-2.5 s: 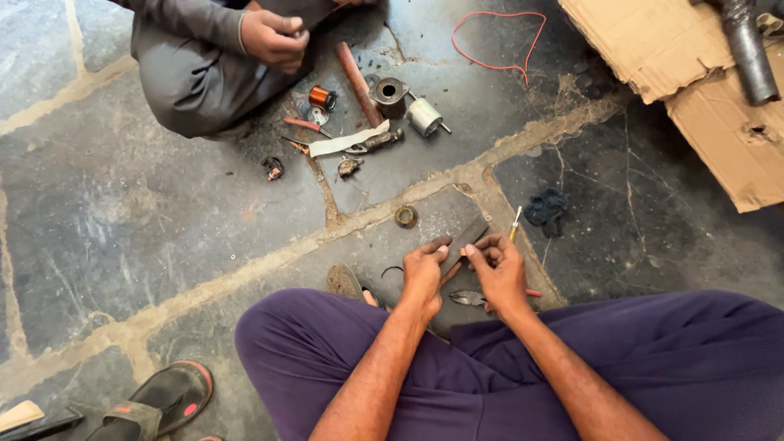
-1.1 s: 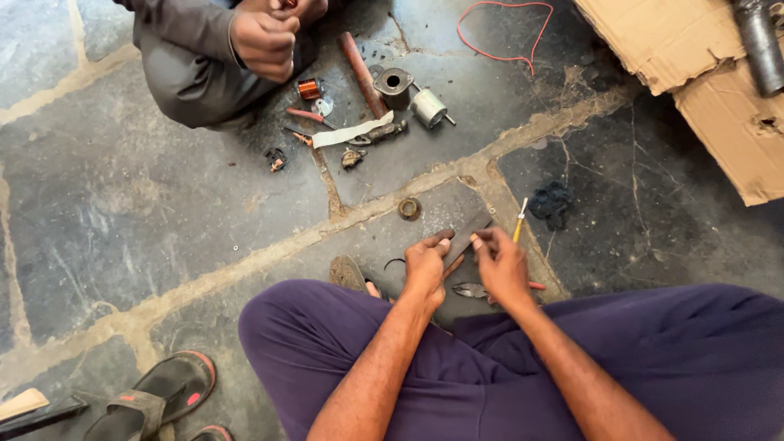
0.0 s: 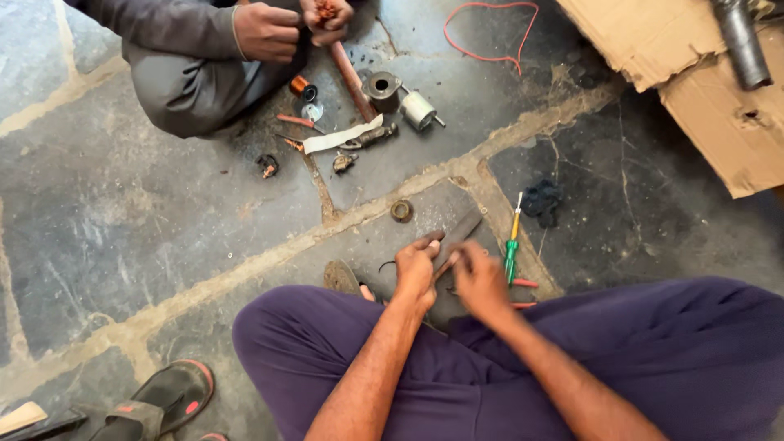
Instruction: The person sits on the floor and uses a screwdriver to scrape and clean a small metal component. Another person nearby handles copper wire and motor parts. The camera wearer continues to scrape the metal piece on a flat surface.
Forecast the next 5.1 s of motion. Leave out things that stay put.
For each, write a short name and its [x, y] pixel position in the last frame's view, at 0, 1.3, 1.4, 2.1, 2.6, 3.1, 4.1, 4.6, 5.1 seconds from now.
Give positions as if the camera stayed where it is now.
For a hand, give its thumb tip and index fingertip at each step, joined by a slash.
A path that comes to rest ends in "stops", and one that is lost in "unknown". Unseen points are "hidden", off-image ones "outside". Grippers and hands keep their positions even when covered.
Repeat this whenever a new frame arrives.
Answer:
small copper contact piece: hidden hidden [448, 260] [492, 239] [460, 249] [453, 251] hidden hidden hidden
right hand: [455, 260]/[453, 253] [450, 263]/[449, 253] [450, 262]/[447, 259] [495, 237]/[484, 232] [466, 249]/[462, 243] [457, 254]/[454, 251] [445, 255]/[443, 246] [450, 256]/[448, 247] [440, 282]/[434, 270]

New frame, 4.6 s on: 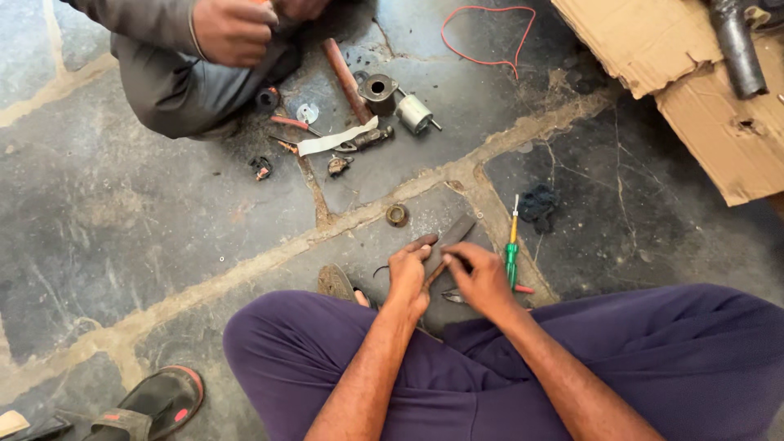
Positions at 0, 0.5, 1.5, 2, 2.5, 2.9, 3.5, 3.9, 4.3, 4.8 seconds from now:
small copper contact piece: hidden hidden hidden [443, 271] [431, 251] [439, 257] [435, 264] [439, 262] [436, 255] hidden
right hand: [444, 265]/[442, 256] [434, 291]/[428, 279] [444, 274]/[443, 262] [449, 270]/[445, 257] [431, 265]/[426, 256] [448, 258]/[445, 249] [448, 252]/[444, 241] [444, 262]/[439, 247] [440, 265]/[436, 250] [439, 273]/[437, 262]

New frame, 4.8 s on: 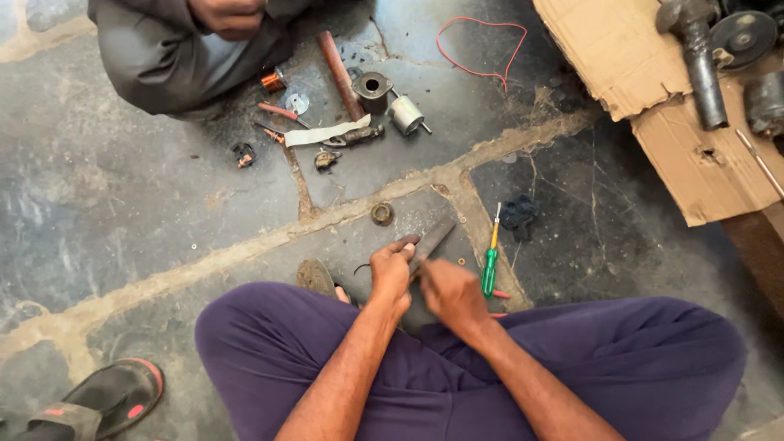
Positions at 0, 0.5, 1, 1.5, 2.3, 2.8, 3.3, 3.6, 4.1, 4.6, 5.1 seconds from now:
small copper contact piece: hidden hidden hidden hidden [446, 250] [425, 266] hidden hidden hidden hidden hidden
left hand: [409, 250]/[416, 242] [410, 250]/[417, 242] [413, 252]/[420, 243] [411, 253]/[418, 245] [411, 251]/[418, 244] [409, 250]/[416, 241] [410, 249]/[418, 242] [409, 250]/[417, 242] [411, 253]/[418, 244] [428, 269]/[414, 248] [421, 275]/[420, 252]
right hand: [424, 280]/[423, 269] [432, 279]/[429, 263] [430, 283]/[426, 270] [431, 284]/[419, 272] [451, 253]/[450, 242] [428, 267]/[429, 259] [442, 252]/[442, 245] [425, 280]/[423, 267] [437, 285]/[430, 266] [476, 278]/[458, 256] [461, 266]/[447, 247]

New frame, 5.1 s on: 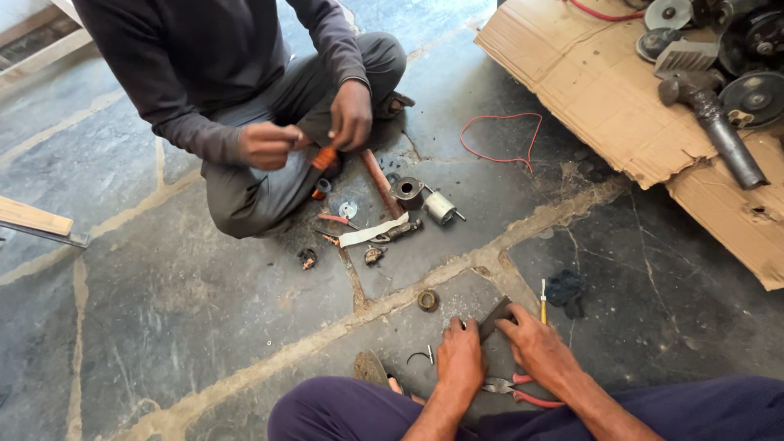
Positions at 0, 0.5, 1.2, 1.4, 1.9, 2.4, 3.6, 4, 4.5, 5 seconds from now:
flat metal file: [490, 322] [489, 332] [485, 349] stops
left hand: [475, 352]/[471, 328] [476, 360]/[476, 341] [440, 373]/[435, 364] [417, 392]/[407, 378] [398, 379]/[394, 367] [436, 400]/[419, 386] [463, 367]/[458, 341] [460, 383]/[468, 316] [462, 385]/[464, 314] [463, 380]/[454, 310]
right hand: [515, 342]/[498, 321] [510, 341]/[493, 325] [499, 347]/[492, 332] [504, 352]/[492, 335] [510, 354]/[499, 333] [500, 349]/[493, 326] [516, 347]/[499, 319] [511, 366]/[492, 325] [516, 377]/[491, 322] [521, 354]/[509, 300]

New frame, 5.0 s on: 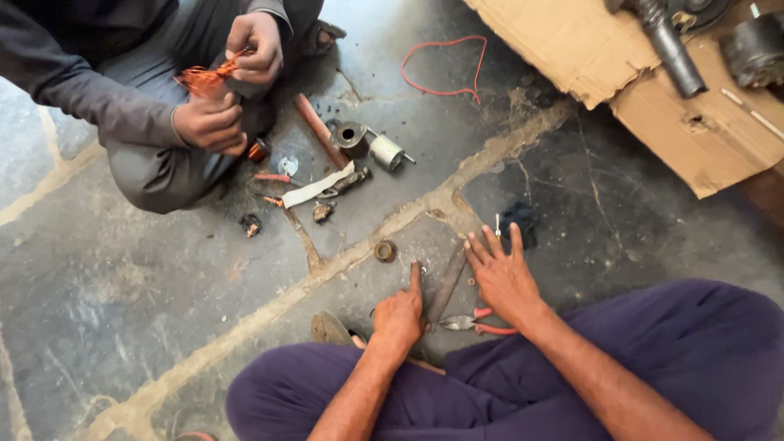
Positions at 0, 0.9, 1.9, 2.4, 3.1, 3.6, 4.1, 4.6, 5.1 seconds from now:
small copper contact piece: hidden hidden [451, 268] [444, 278] [445, 275] [446, 278] [446, 283] [453, 301] [448, 295]
green-handled screwdriver: [497, 229] [497, 229] [497, 229] [497, 229] [497, 229] [497, 229] [507, 269] [506, 273] [508, 304]
left hand: [424, 326]/[407, 260] [430, 324]/[404, 266] [438, 309]/[423, 261] [440, 287]/[436, 268] [442, 284]/[434, 276] [443, 285]/[436, 278] [443, 288]/[435, 286] [450, 295]/[438, 300] [446, 306]/[446, 284]
right hand: [476, 293]/[459, 243] [465, 317]/[440, 279] [459, 273]/[454, 261] [454, 278]/[449, 266] [454, 285]/[447, 268] [454, 285]/[448, 272] [494, 252]/[504, 240] [500, 251]/[488, 239] [486, 301]/[476, 296]

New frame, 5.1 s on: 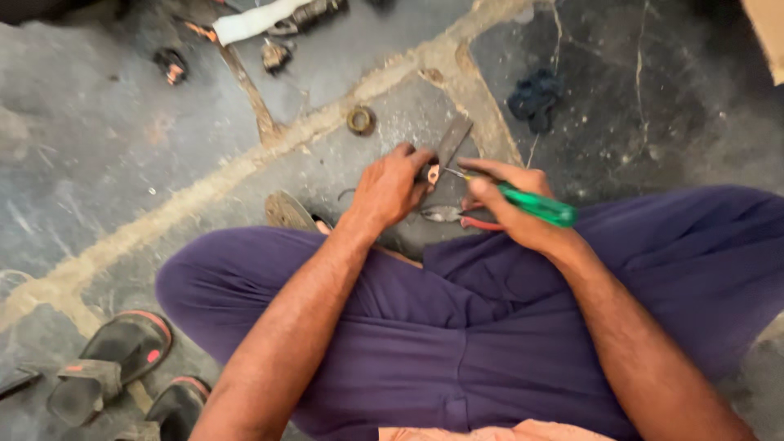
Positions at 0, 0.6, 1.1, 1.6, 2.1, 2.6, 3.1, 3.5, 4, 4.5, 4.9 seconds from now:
green-handled screwdriver: [512, 195] [487, 209] [472, 225] [473, 221] [470, 218] [463, 235] [457, 232] [460, 239] [459, 230] [461, 230] [467, 226]
left hand: [429, 187]/[433, 160] [420, 182]/[427, 162] [423, 187]/[427, 162] [423, 187]/[426, 164] [421, 186]/[427, 163] [416, 183]/[429, 165] stops
right hand: [481, 185]/[468, 178] [454, 200]/[447, 179] [446, 217]/[438, 195] [444, 211]/[436, 192] [443, 212]/[437, 193] [442, 216]/[432, 197] [445, 223]/[429, 199] [441, 216]/[430, 195] [441, 213]/[433, 193] stops

